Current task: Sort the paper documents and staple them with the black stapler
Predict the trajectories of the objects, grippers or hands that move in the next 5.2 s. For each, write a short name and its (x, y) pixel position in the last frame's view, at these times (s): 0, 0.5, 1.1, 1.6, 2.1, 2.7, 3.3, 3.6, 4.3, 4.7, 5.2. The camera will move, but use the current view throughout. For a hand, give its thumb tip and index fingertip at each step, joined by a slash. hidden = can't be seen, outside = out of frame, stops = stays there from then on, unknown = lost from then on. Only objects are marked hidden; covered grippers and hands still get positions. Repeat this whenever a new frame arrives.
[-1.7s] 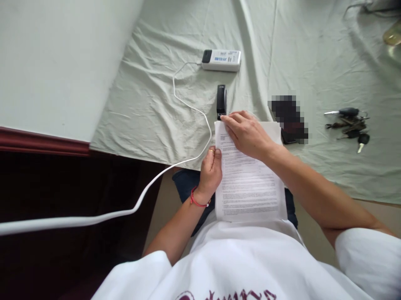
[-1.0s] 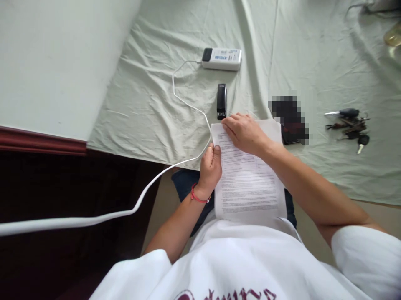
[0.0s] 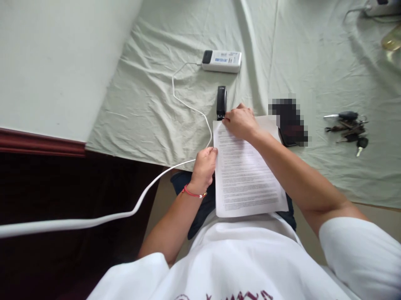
stack of printed paper documents: (249, 166) (249, 162) (246, 162) (244, 166) (242, 167) (234, 171) (232, 166) (225, 146) (219, 152) stops
black stapler: (221, 103) (221, 103) (220, 103) (221, 106) (221, 109) (222, 92) stops
left hand: (219, 147)/(218, 156) (218, 144)/(219, 154) (216, 146)/(217, 156) (218, 148)/(219, 157) (225, 153)/(223, 168) (210, 166)/(214, 176) (200, 169)/(209, 167) (188, 172)/(199, 176) (176, 189)/(183, 185) stops
right hand: (223, 118)/(225, 126) (225, 110)/(229, 117) (200, 90)/(206, 90) (208, 99)/(206, 100) (202, 97)/(207, 101) (265, 139)/(263, 126) (262, 155)/(263, 157) (249, 136)/(250, 135) (246, 135)/(247, 140) (246, 135)/(248, 138) (247, 134)/(250, 137)

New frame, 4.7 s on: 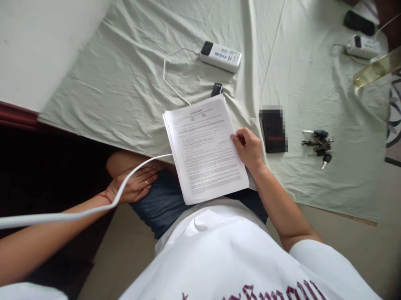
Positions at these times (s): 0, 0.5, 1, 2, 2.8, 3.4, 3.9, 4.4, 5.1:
stack of printed paper documents: (205, 150) (208, 150) (208, 150) (213, 149) stops
left hand: (149, 186)/(159, 180) (152, 185)/(160, 180) (155, 180)/(164, 174) (159, 181)/(167, 174) (159, 179)/(168, 173) stops
right hand: (234, 136)/(236, 140) (236, 135)/(238, 139) (237, 135)/(238, 140) (244, 133)/(243, 136) stops

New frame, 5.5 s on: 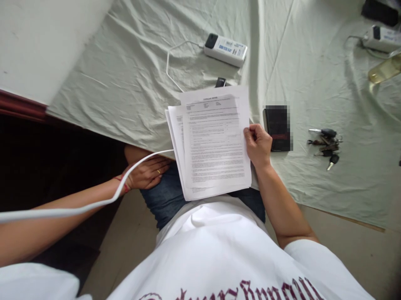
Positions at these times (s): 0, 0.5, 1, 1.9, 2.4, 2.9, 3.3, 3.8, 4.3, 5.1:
stack of printed paper documents: (214, 145) (213, 145) (214, 145) (215, 144) (215, 145) (215, 145) (215, 145) (214, 145) (213, 147) (224, 157)
left hand: (161, 173)/(169, 168) (161, 173)/(169, 168) (161, 173)/(170, 168) (159, 173)/(169, 168) (160, 173)/(169, 168) (160, 173)/(169, 168) (160, 174)/(169, 169) (154, 160)/(164, 161) unknown

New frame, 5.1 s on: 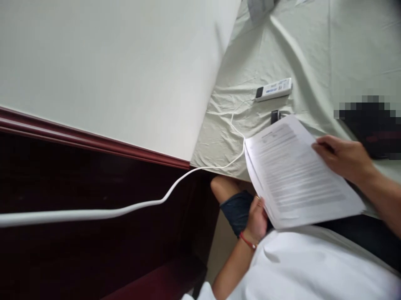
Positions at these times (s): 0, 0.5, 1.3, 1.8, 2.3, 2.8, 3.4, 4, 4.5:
stack of printed paper documents: (296, 173) (290, 179) (293, 182) (290, 189) (289, 181) (290, 186) (291, 187) (289, 180) (290, 177)
left hand: (259, 196)/(268, 190) (262, 190)/(269, 188) (262, 203)/(263, 198) (262, 203)/(261, 198) (259, 202)/(264, 197) (262, 204)/(269, 198) (259, 204)/(269, 199) (259, 205)/(257, 202) (259, 208)/(251, 208)
right hand: (313, 148)/(312, 148) (305, 152)/(305, 151) (308, 151)/(306, 151) (298, 159)/(298, 157) (306, 152)/(304, 153) (305, 156)/(299, 156) (305, 157)/(299, 157) (309, 154)/(308, 158) (314, 151)/(317, 156)

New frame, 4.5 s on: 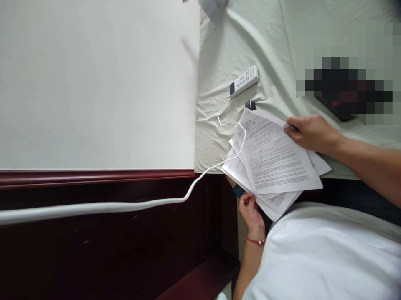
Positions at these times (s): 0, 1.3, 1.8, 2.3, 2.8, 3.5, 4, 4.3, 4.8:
stack of printed paper documents: (274, 160) (271, 163) (272, 171) (270, 165) (271, 170) (274, 167) (274, 159) (275, 163) (276, 162)
left hand: (255, 196)/(249, 197) (241, 194)/(240, 199) (233, 187)/(243, 185) (242, 189)/(238, 193) (244, 191)/(238, 201) (242, 190)/(242, 193) (242, 189)/(237, 190) (245, 190)/(239, 188) (243, 185)/(248, 182)
right hand: (286, 129)/(292, 134) (283, 131)/(287, 138) (275, 144)/(285, 148) (284, 132)/(292, 138) (278, 142)/(273, 135) (281, 139)/(280, 136) (283, 133)/(283, 129) (283, 134)/(281, 131) (281, 135)/(280, 134)

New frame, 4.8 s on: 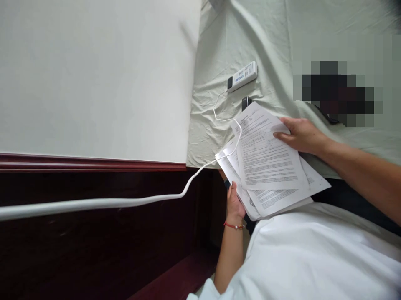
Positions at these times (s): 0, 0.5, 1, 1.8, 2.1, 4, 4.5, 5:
stack of printed paper documents: (268, 159) (263, 164) (264, 164) (253, 157) (258, 155) (262, 105) (257, 143) (263, 128)
left hand: (234, 181)/(239, 177) (239, 175)/(243, 173) (231, 172)/(238, 169) (226, 173)/(238, 169) (231, 173)/(237, 174) unknown
right hand: (275, 133)/(274, 132) (272, 139)/(272, 143) (271, 140)/(274, 143) (260, 133)/(268, 136) (270, 129)/(277, 128) (272, 135)/(285, 123) (256, 144)/(265, 133) (277, 150)/(281, 137)

